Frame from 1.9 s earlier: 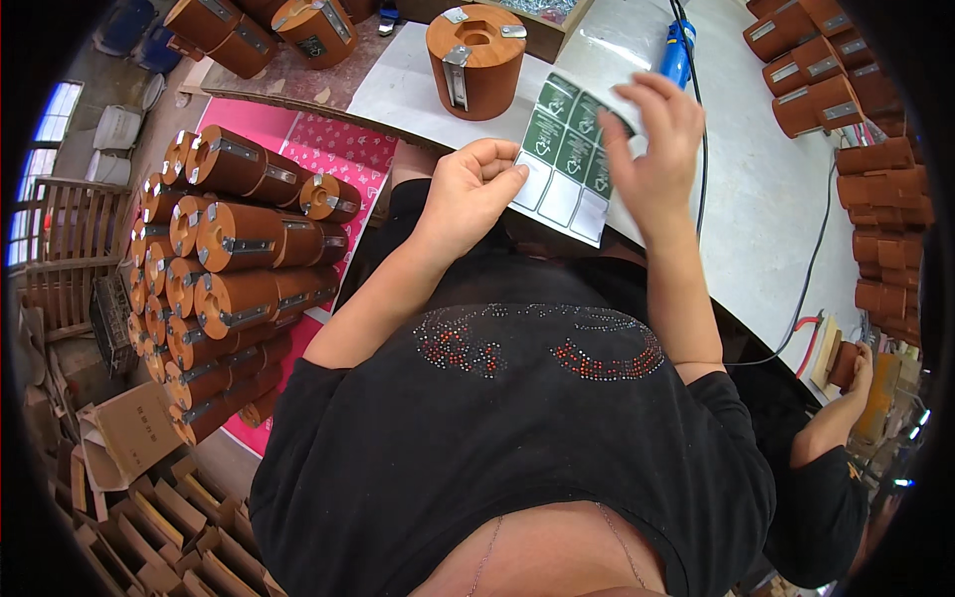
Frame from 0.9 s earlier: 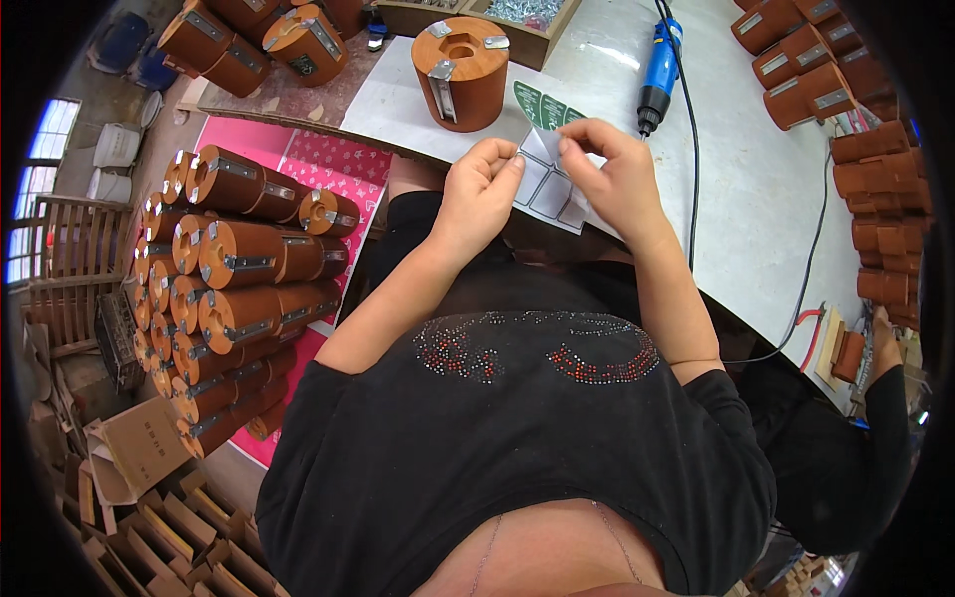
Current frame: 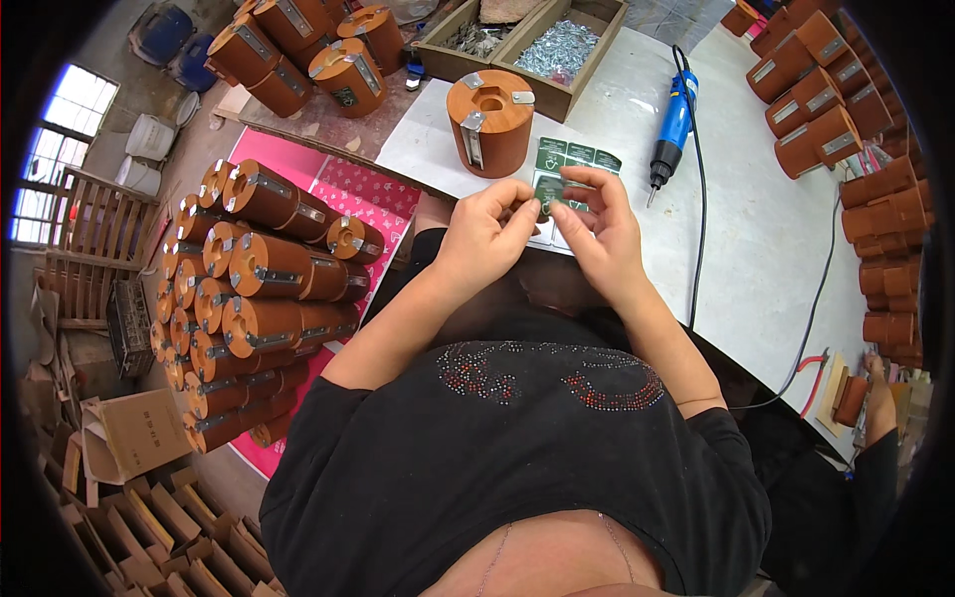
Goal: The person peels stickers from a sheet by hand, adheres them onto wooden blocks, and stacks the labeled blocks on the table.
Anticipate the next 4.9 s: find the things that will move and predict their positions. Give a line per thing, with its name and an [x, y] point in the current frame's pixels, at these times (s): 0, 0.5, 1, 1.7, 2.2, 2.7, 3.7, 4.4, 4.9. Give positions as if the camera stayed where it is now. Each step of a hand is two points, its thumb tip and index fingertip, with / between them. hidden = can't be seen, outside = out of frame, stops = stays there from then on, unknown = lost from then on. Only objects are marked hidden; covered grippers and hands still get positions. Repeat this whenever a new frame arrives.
green and white sticker sheet: [575, 176] [575, 176] [575, 176] [575, 176] [575, 176] [575, 176] [575, 176] [575, 176] [565, 199]
cylindrical wooden block with metal brackets: [491, 122] [491, 122] [499, 131] [493, 148] [495, 154] [481, 150] outside hidden hidden
green sticker: [551, 193] [594, 162] [533, 136] [512, 143] [506, 148] [495, 160] hidden hidden hidden
left hand: [533, 202]/[535, 205] [504, 163]/[434, 106] [488, 114]/[497, 94] [511, 158]/[479, 103] [511, 170]/[480, 105] [466, 124]/[467, 97] [187, 275]/[177, 202] [218, 480]/[169, 495] [400, 475]/[404, 453]
right hand: [557, 208]/[564, 186] [591, 166]/[595, 161] [536, 125]/[542, 123] [509, 134]/[524, 135] [500, 140]/[558, 90] [474, 163]/[506, 91] [330, 9]/outside [518, 53]/[528, 23] [586, 212]/[588, 195]

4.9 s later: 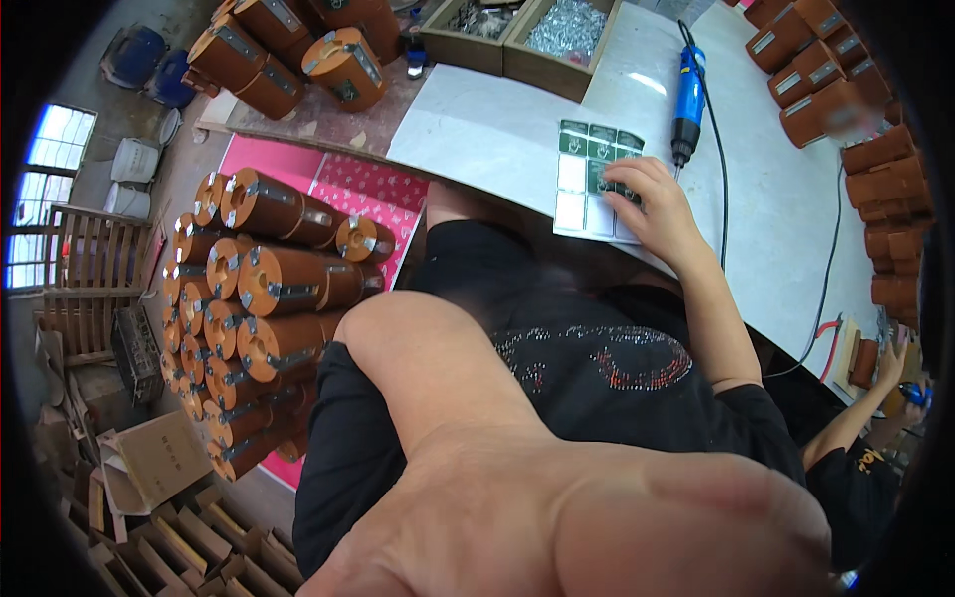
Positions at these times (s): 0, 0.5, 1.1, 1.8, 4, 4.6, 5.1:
green and white sticker sheet: [595, 182] [590, 197] [581, 213] [584, 187] [559, 208] stops
cylindrical wooden block with metal brackets: [364, 239] [364, 239] [364, 239] [364, 239] [365, 231] [448, 253] [507, 295]
green sticker: [598, 178] [598, 178] [598, 178] hidden [580, 222] [547, 260] [521, 294]
left hand: [524, 514]/[555, 502] [517, 221]/[510, 207] [569, 239]/[567, 227] [587, 232]/[589, 221] [376, 234]/[359, 230] [401, 269]/[380, 240] [477, 269]/[486, 242]
right hand: [612, 193]/[613, 176] [593, 247]/[596, 211] [593, 249]/[596, 228] [610, 232]/[611, 217] [596, 210]/[601, 207] [557, 243]/[560, 233] [518, 278]/[530, 273]

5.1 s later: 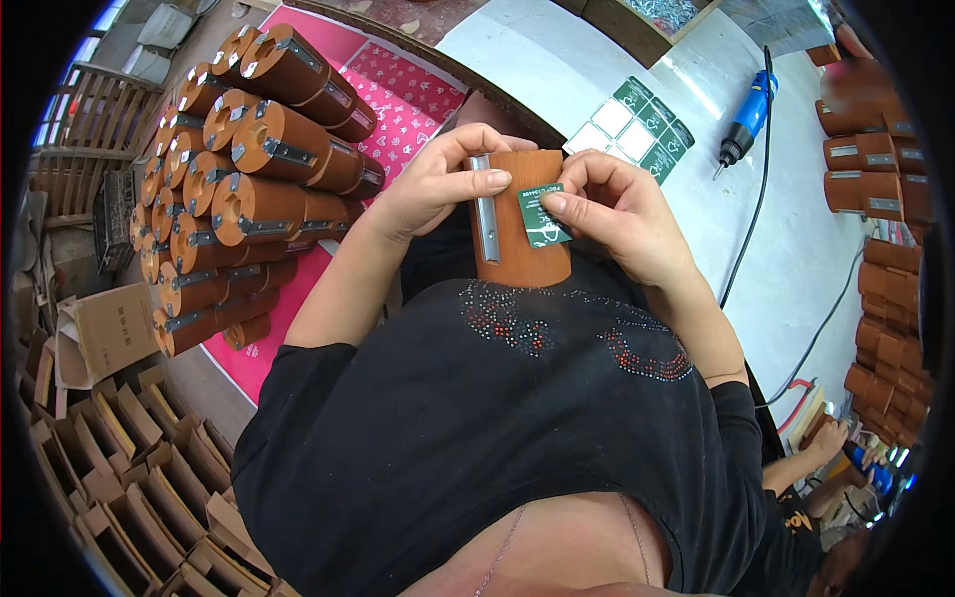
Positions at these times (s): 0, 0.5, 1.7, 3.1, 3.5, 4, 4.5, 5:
cylindrical wooden block with metal brackets: [521, 218] [511, 221] [509, 219] outside outside outside outside outside
green sticker: [545, 215] [532, 228] [524, 234] hidden hidden hidden hidden hidden
left hand: [501, 178]/[516, 157] [507, 225]/[502, 164] [511, 218]/[497, 171] unknown
right hand: [545, 199]/[557, 200] [535, 210]/[546, 211] [522, 267]/[545, 143] [612, 141]/[626, 92] [625, 45]/outside outside outside unknown

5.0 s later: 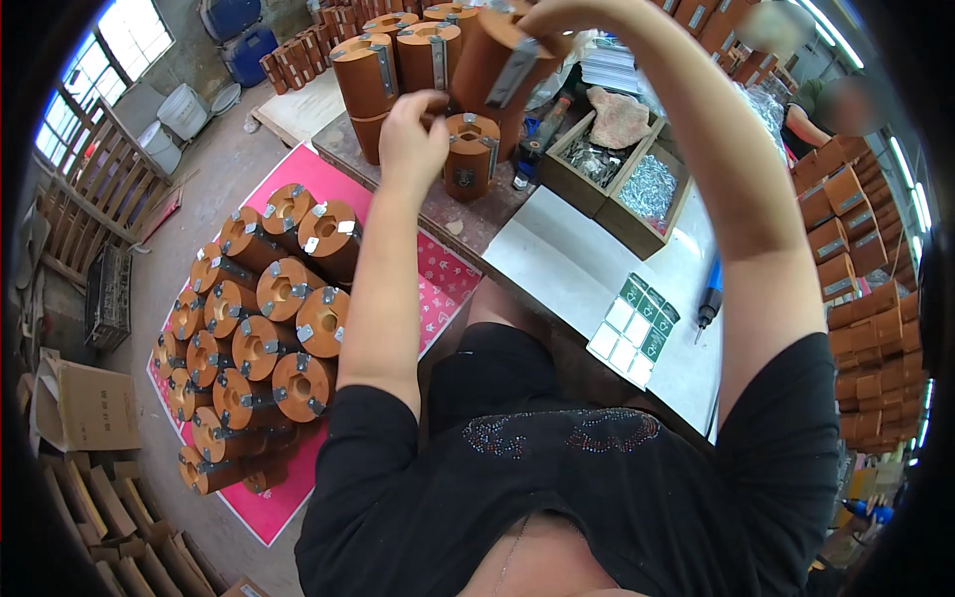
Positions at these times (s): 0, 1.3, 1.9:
cylindrical wooden block with metal brackets: hidden [687, 216] [537, 138]
cylindrical wooden block with metal brackets: [501, 66] [675, 286] [546, 201]
cylindrical wooden block with metal brackets: [470, 157] [459, 142] [429, 181]
cylindrical wooden block with metal brackets: [506, 131] [504, 99] [457, 129]
left hand: [446, 120]/[447, 99] [448, 115]/[483, 83] [422, 151]/[442, 107]
right hand: [528, 34]/outside [710, 261]/[705, 191] [564, 165]/[532, 106]

